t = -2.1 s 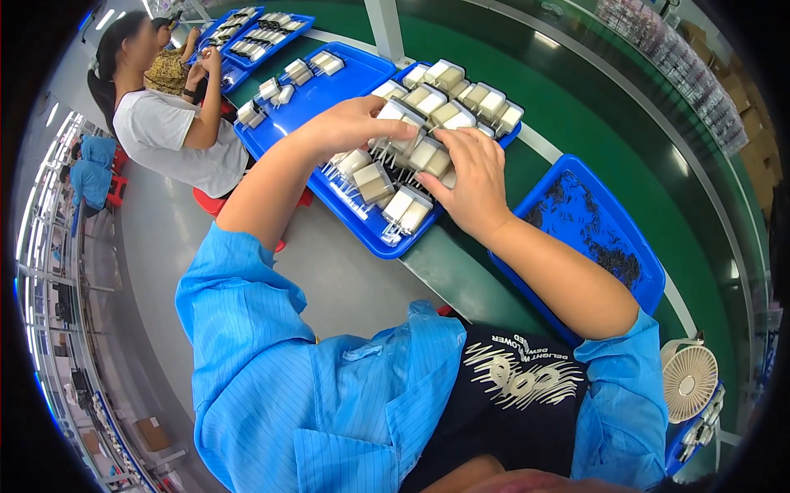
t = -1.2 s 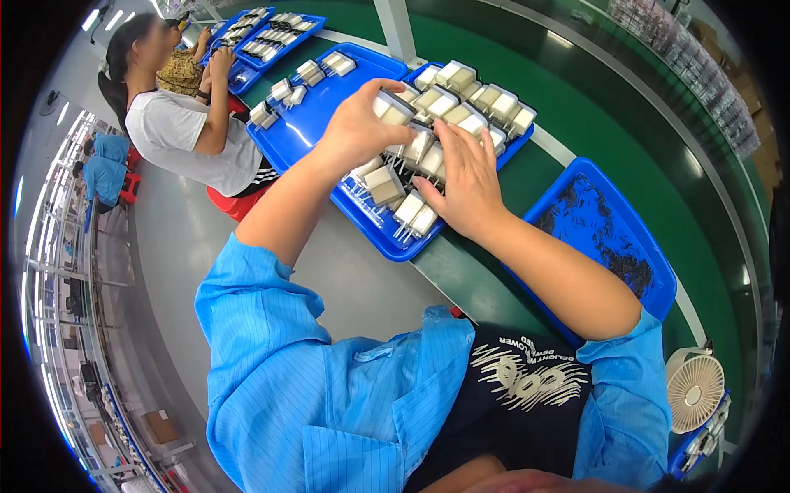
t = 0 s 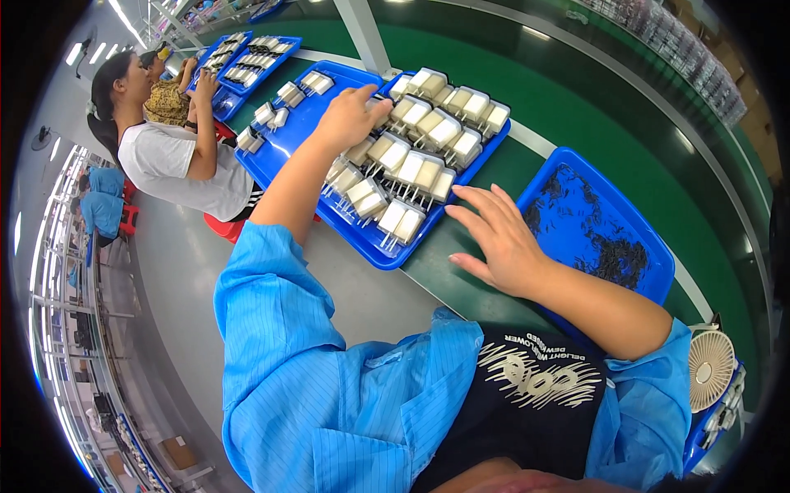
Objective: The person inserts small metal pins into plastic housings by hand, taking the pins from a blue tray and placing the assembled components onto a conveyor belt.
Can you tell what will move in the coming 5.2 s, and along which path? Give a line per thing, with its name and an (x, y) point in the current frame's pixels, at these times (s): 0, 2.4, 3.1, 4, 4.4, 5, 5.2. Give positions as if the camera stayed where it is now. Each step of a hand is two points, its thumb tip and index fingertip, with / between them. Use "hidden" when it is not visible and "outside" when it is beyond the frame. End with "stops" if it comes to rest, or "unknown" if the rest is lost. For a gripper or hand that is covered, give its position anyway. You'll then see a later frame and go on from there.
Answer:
blue tray piled with white charger housings: (410, 169) (391, 162) (423, 160) (615, 120) (638, 140) (652, 160) (668, 176)
blue tray with a few white charger housings: (300, 121) (300, 121) (300, 121) (300, 121) (300, 121) (300, 121) (317, 111)
left hand: (388, 105)/(371, 89) (299, 211)/(299, 203) (317, 186)/(313, 170) (522, 83)/(520, 73) (561, 96)/(559, 87) (356, 71)/(352, 69) (272, 115)/(257, 122)
right hand: (456, 256)/(453, 208) (473, 139)/(470, 135) (517, 139)/(513, 132) (651, 180)/(652, 177) (665, 214)/(666, 209) (675, 219)/(686, 216) (686, 238)/(691, 249)

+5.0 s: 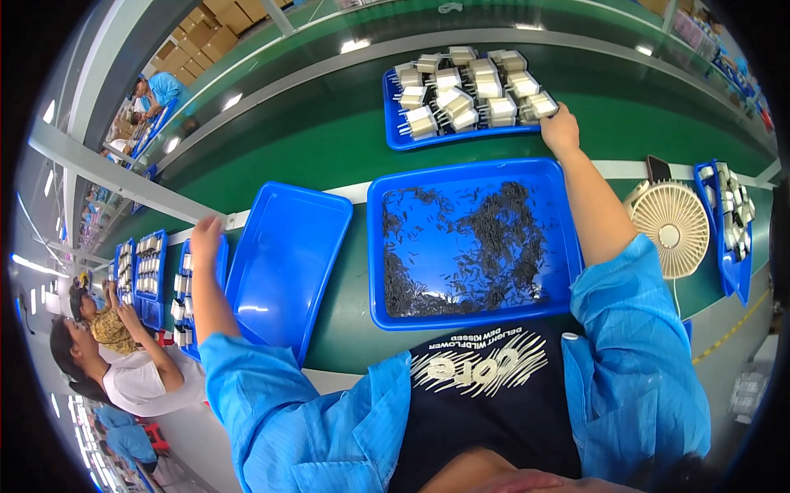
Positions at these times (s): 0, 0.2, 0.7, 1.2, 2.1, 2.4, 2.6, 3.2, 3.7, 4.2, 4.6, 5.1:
blue tray piled with white charger housings: (467, 101) (496, 97) (501, 93) (639, 136) stops
blue tray with a few white charger housings: (197, 293) (214, 270) (210, 283) (225, 291) (295, 256) (311, 271) stops
row of white charger housings with black interiors and yellow wires: (187, 265) (187, 265) (185, 269) (209, 261) (274, 211) (285, 225) (285, 225) (279, 211) (285, 212) (287, 209) (309, 214) (336, 208)
left hand: (217, 221)/(214, 219) (190, 291)/(185, 302) (205, 333)/(209, 334) (226, 358)/(227, 354) (291, 335)/(260, 331) (288, 333)/(253, 319) (278, 257)/(242, 241) (267, 218)/(240, 204) (276, 186)/(275, 199) (293, 201)/(281, 203) (307, 196)/(311, 198) (350, 210)/(321, 192)
right hand: (547, 116)/(557, 103) (571, 121)/(584, 124) (580, 127)/(592, 129) (526, 172)/(531, 156) (514, 266)/(506, 229) stops

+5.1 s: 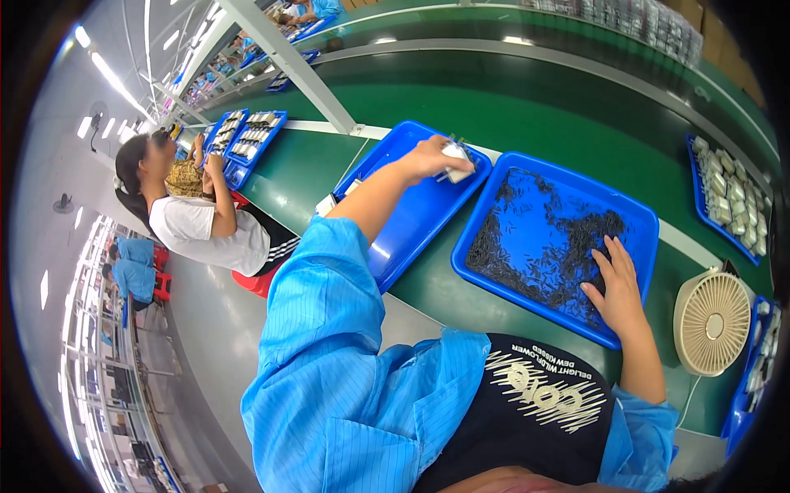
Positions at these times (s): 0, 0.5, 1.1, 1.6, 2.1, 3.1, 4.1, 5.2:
row of white charger housings with black interiors and yellow wires: (456, 161) (438, 179) (431, 182) (431, 180) (438, 182) (604, 260) (564, 310) (563, 322)
left hand: (468, 167)/(447, 144) (440, 205)/(433, 144) (426, 196)/(396, 157) (430, 208)/(403, 171) (444, 210)/(448, 144) (591, 312)/(594, 208) (544, 356)/(577, 251) (545, 363)/(582, 272)
right hand: (587, 288)/(595, 254) (587, 287)/(597, 252) (587, 290)/(596, 253) (589, 287)/(597, 251) (592, 287)/(598, 252) (612, 273)/(614, 251) (595, 298)/(600, 290) (611, 287)/(615, 269)

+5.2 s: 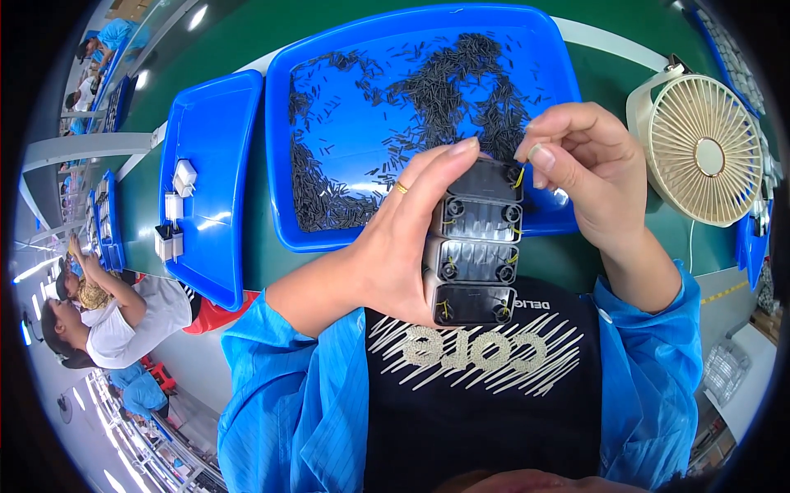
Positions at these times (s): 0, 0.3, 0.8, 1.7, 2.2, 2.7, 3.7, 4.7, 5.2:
row of white charger housings with black interiors and yellow wires: (476, 240) (477, 239) (476, 239) (477, 225) (479, 224) (482, 223) (480, 224) (499, 207) (489, 205)
left hand: (480, 307)/(469, 148) (477, 309)/(467, 148) (474, 314)/(468, 149) (476, 281)/(464, 124) (484, 271)/(488, 148) (489, 267)/(493, 150) (486, 274)/(494, 152) (483, 256)/(529, 153) (498, 273)/(454, 100)
right hand: (539, 157)/(531, 121) (532, 161)/(525, 127) (531, 158)/(528, 124) (518, 163)/(521, 144) (518, 168)/(518, 145) (520, 162)/(515, 149) (514, 174)/(520, 163) (524, 157)/(534, 131) (507, 182)/(514, 174)

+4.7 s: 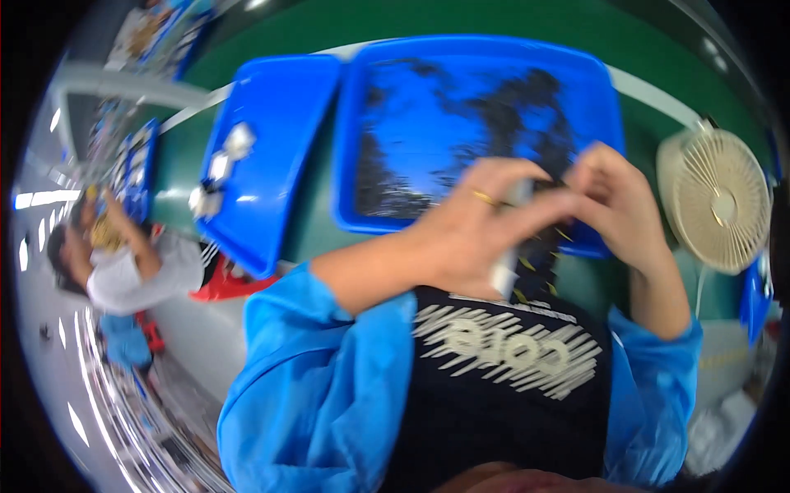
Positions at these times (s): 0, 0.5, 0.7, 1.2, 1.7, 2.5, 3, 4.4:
row of white charger housings with black interiors and yellow wires: (533, 242) (527, 238) (528, 230) (537, 248) (542, 253) (543, 256) (540, 253) (536, 254)
left hand: (509, 283)/(569, 200) (520, 300)/(519, 143) (518, 299)/(514, 125) (517, 296)/(545, 156) (521, 277)/(564, 173) (525, 278)/(566, 178) (522, 276)/(562, 174) (514, 269)/(557, 175)
right hand: (563, 202)/(576, 182) (542, 222)/(550, 216) (554, 205)/(559, 197) (593, 198)/(593, 180) (573, 218)/(575, 204) (574, 216)/(578, 201) (569, 214)/(573, 198) (548, 216)/(555, 205)

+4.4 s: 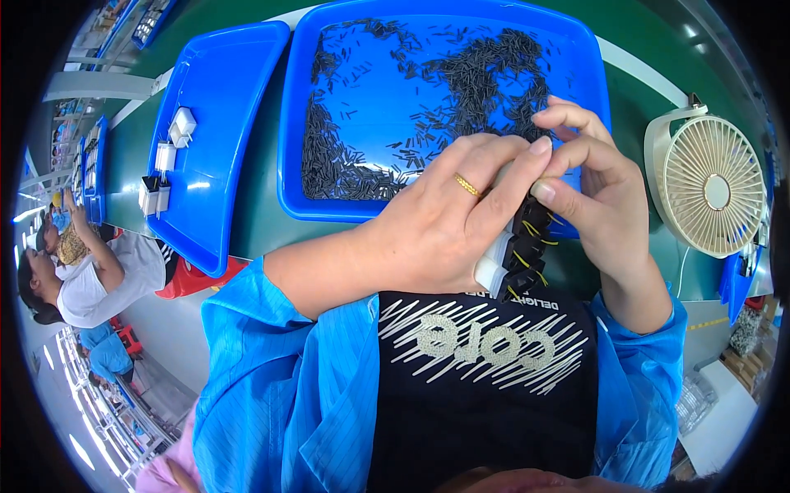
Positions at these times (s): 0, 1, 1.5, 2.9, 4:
row of white charger housings with black interiors and yellow wires: (518, 234) (521, 235) (503, 203) (496, 174) (498, 175)
left hand: (490, 249)/(546, 141) (503, 258)/(551, 145) (493, 247)/(487, 72) (500, 218)/(468, 65) (504, 218)/(469, 64)
right hand: (530, 189)/(539, 176) (527, 196)/(546, 182) (522, 172)/(532, 158) (553, 189)/(560, 178) (561, 157)/(565, 149)

